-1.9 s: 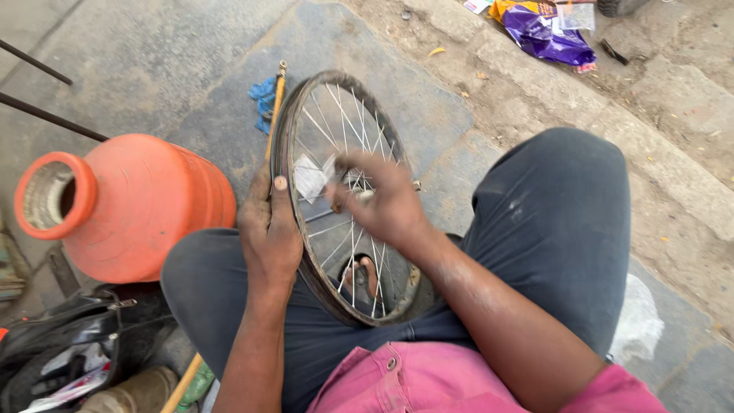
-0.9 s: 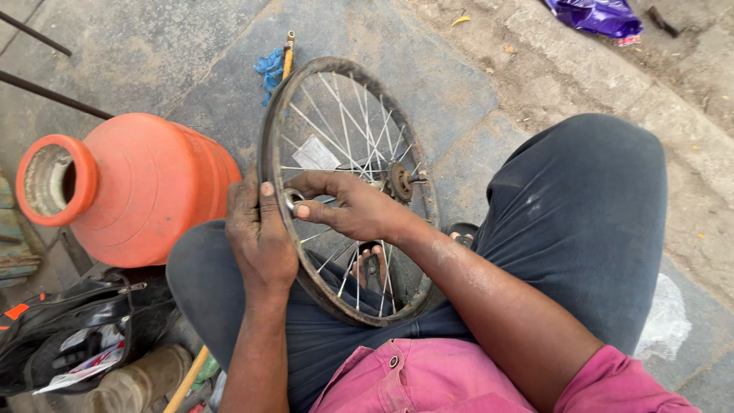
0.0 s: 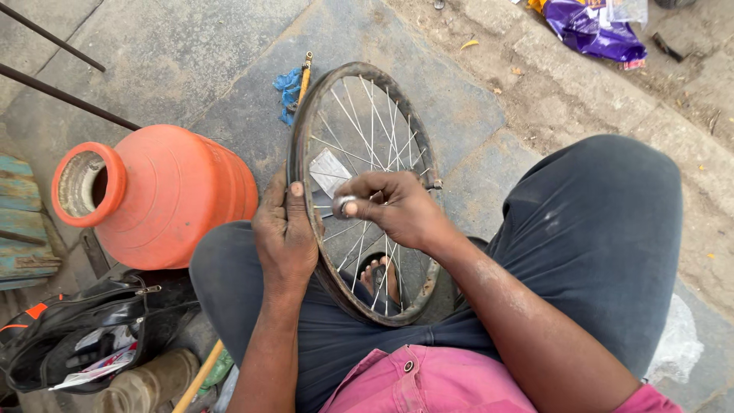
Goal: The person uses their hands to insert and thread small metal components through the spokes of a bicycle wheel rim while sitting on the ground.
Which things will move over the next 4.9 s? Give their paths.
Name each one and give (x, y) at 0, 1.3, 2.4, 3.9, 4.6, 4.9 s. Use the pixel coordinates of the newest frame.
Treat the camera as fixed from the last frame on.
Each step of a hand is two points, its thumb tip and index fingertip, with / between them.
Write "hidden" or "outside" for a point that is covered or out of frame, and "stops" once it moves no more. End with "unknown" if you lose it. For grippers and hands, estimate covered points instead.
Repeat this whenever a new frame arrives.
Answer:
spoked bicycle wheel without tire: (365, 193) (355, 190) (367, 184) (361, 182) (358, 174) (368, 164)
round silver spoke key: (344, 206) (320, 205) (349, 188) (321, 204) (334, 203) (338, 203)
left hand: (297, 182)/(302, 160) (289, 188)/(287, 162) (302, 182)/(301, 156) (296, 191)/(294, 161) (308, 203)/(304, 177) (320, 192)/(314, 170)
right hand: (344, 206)/(337, 190) (316, 213)/(314, 211) (351, 194)/(345, 182) (325, 184)/(316, 212) (330, 203)/(323, 209) (337, 201)/(333, 207)

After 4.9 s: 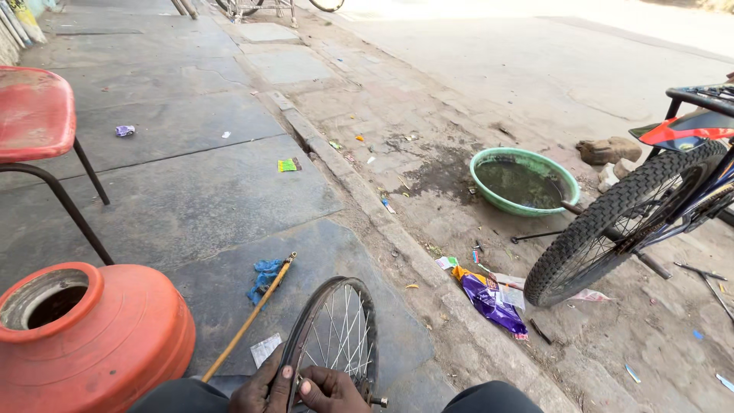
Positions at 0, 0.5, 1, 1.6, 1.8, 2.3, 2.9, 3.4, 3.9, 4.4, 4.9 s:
spoked bicycle wheel without tire: (333, 353) (322, 386) (336, 373) (338, 372) (337, 367) (339, 364) (340, 361) (340, 360) (342, 361) (346, 359) (343, 375)
round silver spoke key: (299, 384) (299, 376) (307, 366) (318, 369) (316, 362) (314, 379) (309, 383) (311, 377) (307, 383) (316, 383) (318, 359)
left hand: (284, 369)/(285, 346) (281, 363)/(286, 334) (287, 352)/(299, 329) (288, 358)/(306, 335) (289, 354)/(303, 332) (295, 351)/(300, 328) (289, 347)/(294, 327) (290, 346)/(295, 326) (295, 349)/(299, 329) (288, 390)/(294, 357) (297, 357)/(306, 331)
right hand: (301, 382)/(291, 387) (300, 381)/(293, 373) (294, 386)/(300, 368) (308, 375)/(323, 376) (312, 372)/(316, 355) (312, 387)/(318, 367) (306, 391)/(306, 369) (303, 400)/(308, 363) (303, 400)/(304, 377) (314, 378)/(314, 379) (324, 358)/(328, 359)

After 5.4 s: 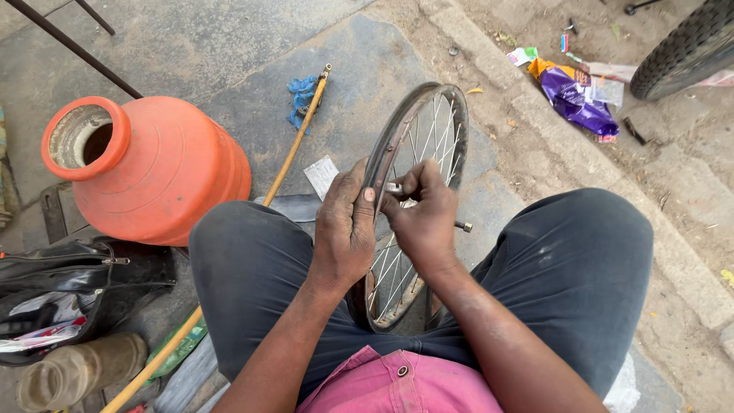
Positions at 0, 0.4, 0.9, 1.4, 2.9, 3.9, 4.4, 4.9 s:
spoked bicycle wheel without tire: (413, 204) (395, 204) (395, 195) (401, 191) (399, 186) (401, 181) (404, 176) (405, 184)
round silver spoke key: (393, 188) (373, 194) (370, 207) (358, 204) (379, 187) (358, 203) (362, 201) (384, 179)
left hand: (367, 189)/(369, 156) (349, 190)/(348, 169) (340, 183)/(338, 157) (342, 181)/(341, 159) (347, 197)/(347, 168) (342, 188)/(345, 162) (339, 186)/(342, 158) (358, 200)/(359, 175)
right hand: (374, 197)/(409, 190) (382, 199)/(391, 180) (384, 199)/(377, 191) (365, 201)/(352, 187) (388, 190)/(389, 172) (372, 198)/(354, 197) (351, 216)/(364, 209) (378, 186)/(392, 173)

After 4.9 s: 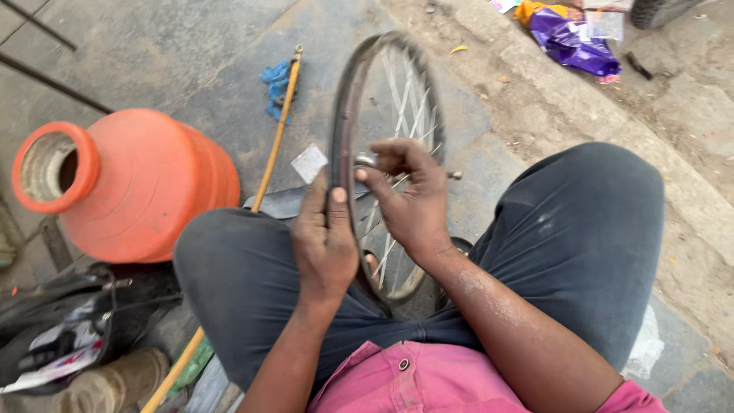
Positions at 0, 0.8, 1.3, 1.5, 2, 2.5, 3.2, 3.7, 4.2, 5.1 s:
spoked bicycle wheel without tire: (388, 166) (387, 163) (387, 163) (390, 163) (385, 173) (381, 171) (367, 165) (377, 156) (381, 159) (431, 103)
round silver spoke key: (365, 163) (339, 185) (337, 188) (347, 192) (359, 200) (365, 190) (362, 176) (351, 189) (347, 203) (303, 36)
left hand: (338, 190)/(337, 162) (317, 177)/(319, 151) (321, 178)/(330, 156) (324, 179)/(333, 157) (324, 180)/(333, 157) (310, 170)/(338, 191) (305, 153)/(315, 161) (308, 152)/(326, 167) (314, 151)/(330, 168) (311, 29)/(308, 43)
right hand: (359, 171)/(372, 155) (353, 177)/(352, 170) (352, 172)/(334, 179) (359, 173)/(342, 183) (354, 198)/(357, 193) (350, 202)/(350, 195) (359, 190)/(364, 176) (344, 196)/(349, 197) (346, 212)/(353, 198) (452, 106)/(465, 83)

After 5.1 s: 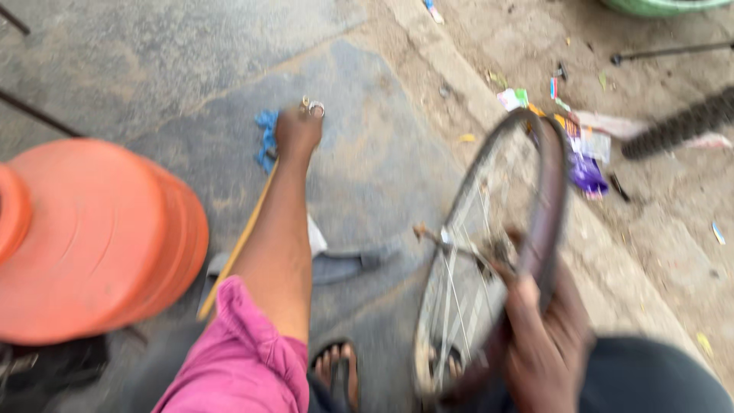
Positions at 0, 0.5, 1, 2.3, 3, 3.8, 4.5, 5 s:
spoked bicycle wheel without tire: (491, 258) (531, 254) (470, 245) (413, 311) (421, 304) (453, 331) (428, 345) (425, 342)
round silver spoke key: (317, 109) (351, 141) (499, 142) (381, 291) (360, 311) (386, 330) (382, 308) (379, 310)
left hand: (327, 104)/(320, 116) (346, 141)/(346, 134) (466, 161)/(463, 161) (329, 326)/(328, 276) (333, 325)/(332, 277) (372, 368)/(368, 318) (362, 349)/(366, 313) (354, 330)/(364, 302)
right hand: (525, 278)/(529, 242) (499, 270)/(513, 249) (461, 282)/(488, 242) (385, 292)/(379, 271) (368, 329)/(365, 298) (362, 321)/(394, 318) (365, 319)/(383, 311) (377, 331)/(384, 319)

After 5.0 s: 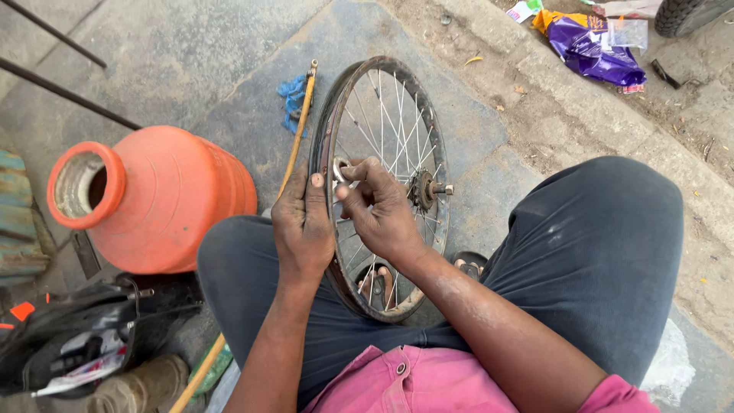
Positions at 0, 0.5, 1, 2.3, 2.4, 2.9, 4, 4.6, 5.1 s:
spoked bicycle wheel without tire: (380, 188) (389, 186) (394, 175) (377, 179) (378, 180) (376, 184) (377, 191) (371, 193) (374, 197)
round silver spoke key: (342, 170) (348, 171) (366, 170) (323, 197) (323, 197) (334, 202) (334, 190) (351, 219) (340, 223)
left hand: (315, 176)/(328, 164) (320, 178)/(333, 171) (337, 176)/(331, 147) (300, 189)/(292, 154) (301, 190)/(293, 155) (298, 192)/(290, 158) (298, 184)/(304, 159) (292, 178)/(296, 156) (294, 183)/(297, 158)
right hand: (341, 184)/(349, 178) (339, 180)/(374, 159) (364, 176)/(375, 157) (332, 183)/(314, 191) (331, 185)/(319, 201) (316, 218)/(334, 201) (334, 198)/(333, 199) (348, 227)/(357, 201) (343, 211)/(340, 226)

